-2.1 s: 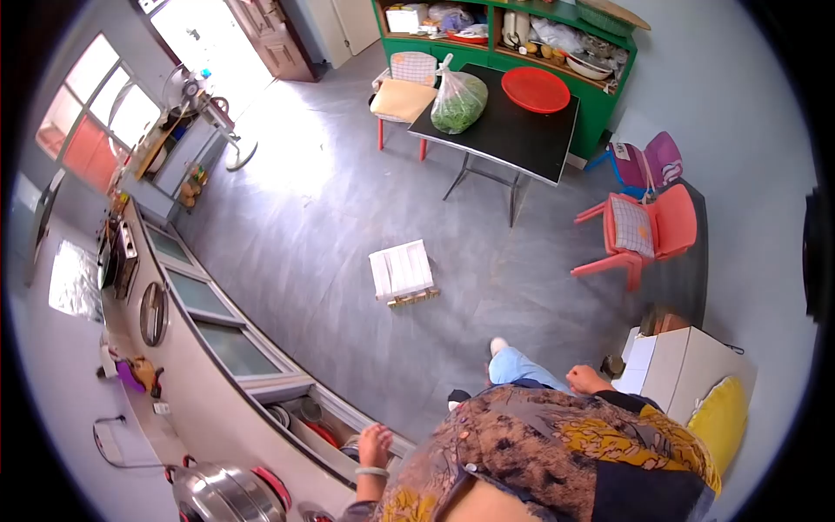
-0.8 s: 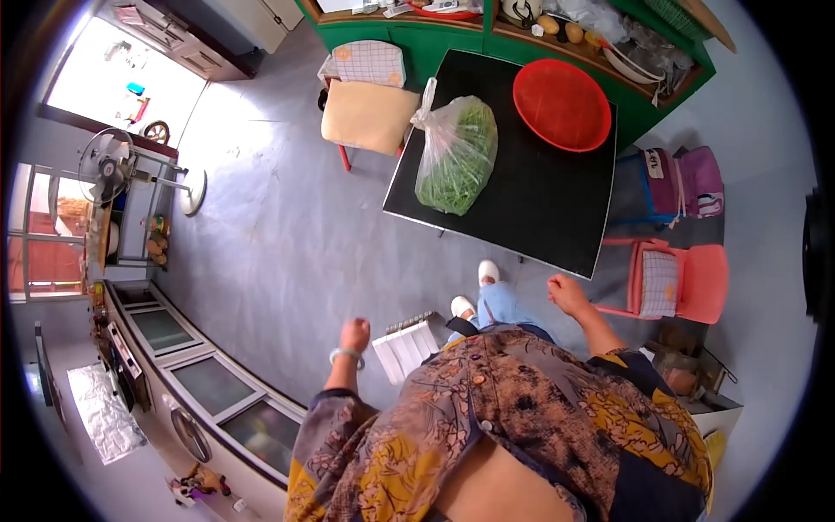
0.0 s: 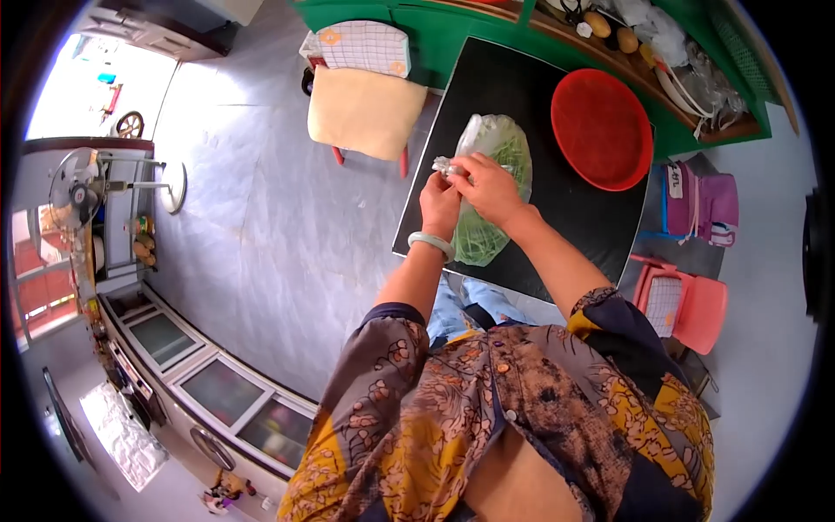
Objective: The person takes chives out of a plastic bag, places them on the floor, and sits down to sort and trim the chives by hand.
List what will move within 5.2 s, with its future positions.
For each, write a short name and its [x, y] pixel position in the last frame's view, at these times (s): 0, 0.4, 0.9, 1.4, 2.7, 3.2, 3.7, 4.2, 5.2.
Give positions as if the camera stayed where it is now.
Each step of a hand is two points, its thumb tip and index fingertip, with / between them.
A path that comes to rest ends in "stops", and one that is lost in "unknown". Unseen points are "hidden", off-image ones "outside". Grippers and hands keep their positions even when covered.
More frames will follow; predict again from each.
clear plastic bag with red print: [488, 191] [487, 183] [489, 184] [486, 187] [500, 191] [500, 188] [502, 190] [504, 195] [503, 204]
left hand: [463, 178]/[458, 172] [478, 193]/[476, 188] [473, 196]/[475, 189] [444, 208]/[446, 199] [497, 291]/[518, 278] [431, 272]/[449, 259] [512, 256]/[522, 240] [452, 269]/[437, 199] [480, 185]/[473, 160]
right hand: [456, 176]/[457, 167] [527, 188]/[522, 190] [496, 177]/[486, 162] [518, 138]/[518, 140] [537, 197]/[526, 199] [558, 177]/[555, 185] [569, 193]/[560, 198] [621, 178]/[613, 182] [542, 299]/[550, 260]

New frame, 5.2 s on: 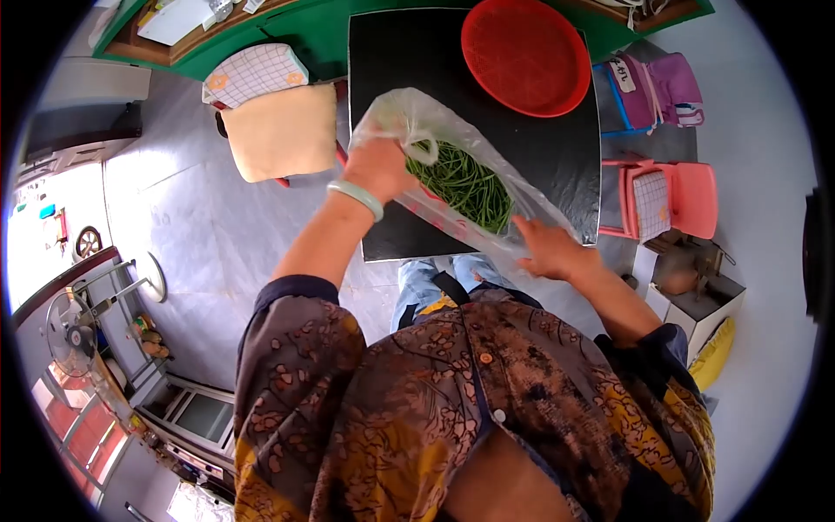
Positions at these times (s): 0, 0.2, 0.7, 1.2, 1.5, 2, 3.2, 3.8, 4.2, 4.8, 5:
clear plastic bag with red print: [450, 176] [446, 168] [436, 173] [436, 153] [430, 149] [412, 167] [416, 175] [410, 187] [397, 172] [403, 179] [401, 183]
bunch of green chives: [453, 179] [453, 179] [453, 179] [453, 179] [411, 147] [399, 165] [399, 167] [402, 174] [393, 179] [380, 171] [380, 175]
left hand: [414, 179]/[397, 154] [390, 132]/[374, 121] [346, 151]/[334, 94] [361, 143]/[352, 87] [358, 133]/[346, 99] [347, 144]/[334, 106] [389, 179]/[385, 164] [384, 187]/[383, 179] [387, 185]/[380, 175] [383, 185]/[372, 173] [391, 182]/[376, 176]
right hand: [522, 265]/[518, 221] [518, 235]/[523, 193] [430, 141]/[425, 129] [418, 147]/[442, 112] [418, 156]/[442, 122] [404, 213]/[397, 174] [407, 168]/[411, 164] [388, 196]/[379, 185] [333, 111]/[340, 104] [390, 222]/[373, 181] [406, 145]/[421, 88]

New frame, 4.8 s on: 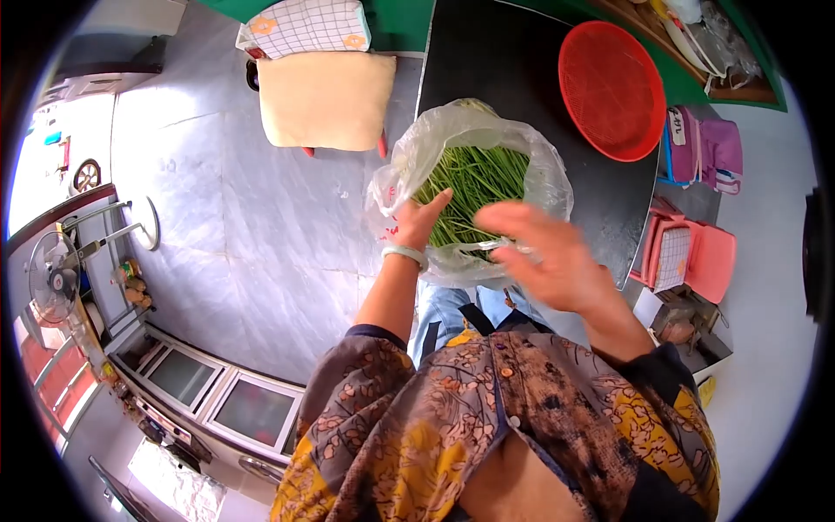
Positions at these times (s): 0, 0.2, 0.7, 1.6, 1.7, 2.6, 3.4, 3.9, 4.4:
clear plastic bag with red print: [470, 191] [463, 192] [471, 193] [483, 243] [460, 251] [260, 263] [288, 232] [297, 230] [274, 234]
bunch of green chives: [472, 188] [467, 190] [477, 190] [486, 233] [462, 240] [267, 259] [294, 226] [302, 226] [278, 231]
left hand: [447, 192]/[435, 174] [454, 190]/[435, 177] [462, 182]/[425, 167] [454, 233]/[438, 196] [428, 247]/[409, 206] [229, 263]/[246, 251] [260, 248]/[272, 244] [269, 235]/[271, 238] [251, 252]/[255, 249]
right hand: [497, 267]/[486, 211] [503, 164]/[536, 105] [503, 143]/[511, 135] [501, 176]/[491, 183] [481, 191]/[472, 196] [251, 236]/[255, 242] [300, 261]/[296, 254] [338, 206]/[344, 207] [298, 219]/[299, 221]

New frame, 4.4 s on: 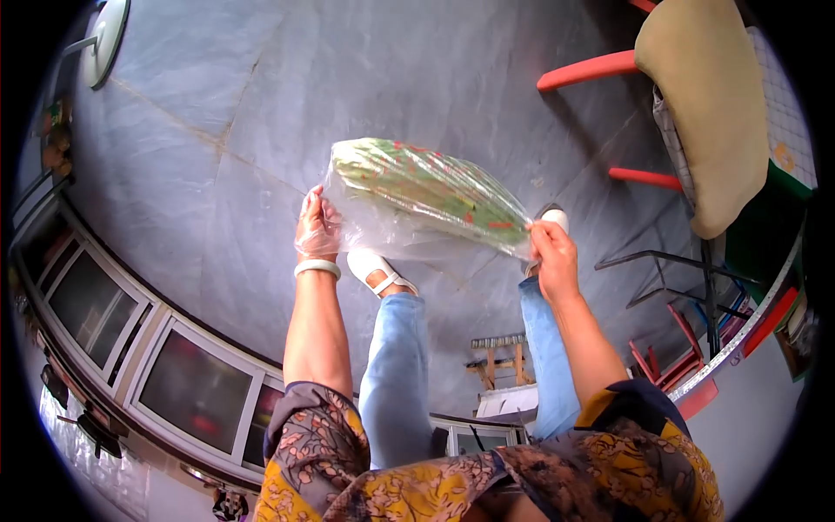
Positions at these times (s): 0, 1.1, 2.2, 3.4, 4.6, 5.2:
clear plastic bag with red print: [424, 200] [443, 217] [515, 283] [630, 342] [741, 382] hidden
bunch of green chives: [427, 193] [437, 176] stops
left hand: [312, 192]/[320, 186] [409, 215]/[405, 193] [518, 287]/[530, 260] [632, 481]/[671, 469] unknown
right hand: [537, 229]/[527, 229] [496, 280]/[502, 276] [560, 354]/[571, 350] [679, 409]/[666, 378] [760, 401]/[766, 379] unknown

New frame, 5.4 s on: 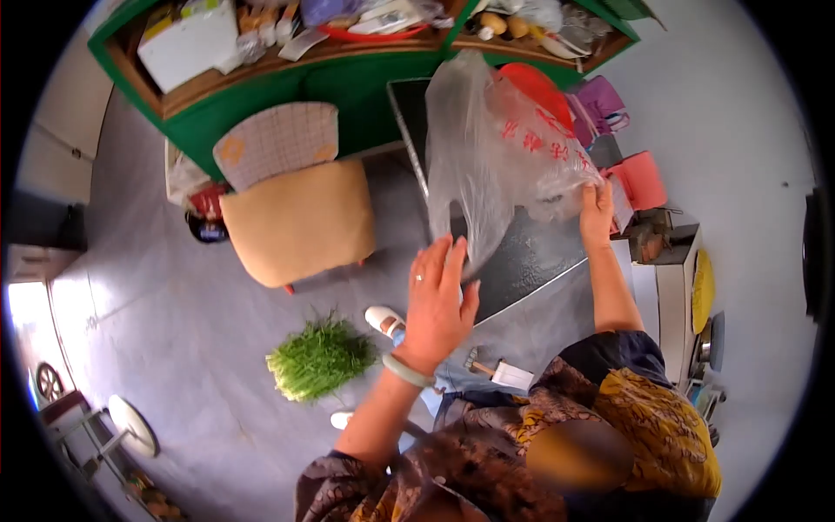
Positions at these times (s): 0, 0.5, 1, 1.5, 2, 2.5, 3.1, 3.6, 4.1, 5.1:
clear plastic bag with red print: [502, 150] [448, 148] stops
red plastic colander basket: [538, 100] [538, 100] [533, 116] [537, 128] [583, 147] [269, 336] [238, 385] [243, 390] stops
left hand: [473, 285]/[465, 243] [383, 383]/[371, 369] [438, 437]/[436, 437] [425, 471]/[434, 475] [456, 500]/[457, 494] [434, 519]/[431, 512] [406, 485]/[391, 482] [388, 489]/[374, 487] [381, 500]/[367, 496] [395, 490]/[382, 481]
right hand: [590, 181]/[587, 178] [550, 187]/[547, 184] [533, 139]/[529, 143] [553, 160]/[565, 161] [601, 210]/[602, 205] [318, 334]/[308, 320] [246, 388]/[242, 379] [303, 425]/[305, 425] [333, 421]/[333, 423] [360, 455]/[367, 451]

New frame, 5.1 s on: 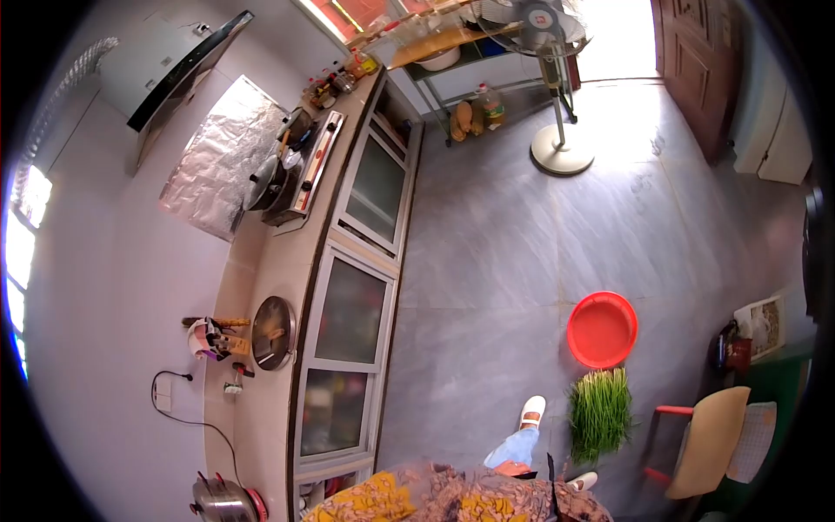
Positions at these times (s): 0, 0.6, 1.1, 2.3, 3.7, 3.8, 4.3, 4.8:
small folding stool with white seat: [514, 518] [514, 518] [514, 518] [505, 497] [523, 472] stops
left hand: [517, 480]/[525, 467] [480, 495]/[483, 488] [507, 482]/[501, 481] [554, 451]/[561, 445] [584, 412]/[589, 413] [579, 402]/[586, 402] [576, 394]/[583, 395] [588, 407]/[592, 408]
right hand: [576, 471]/[573, 475] outside outside [540, 491]/[537, 491] [611, 501]/[617, 494] [597, 461]/[599, 456] [596, 386]/[598, 387] [616, 419]/[615, 418]

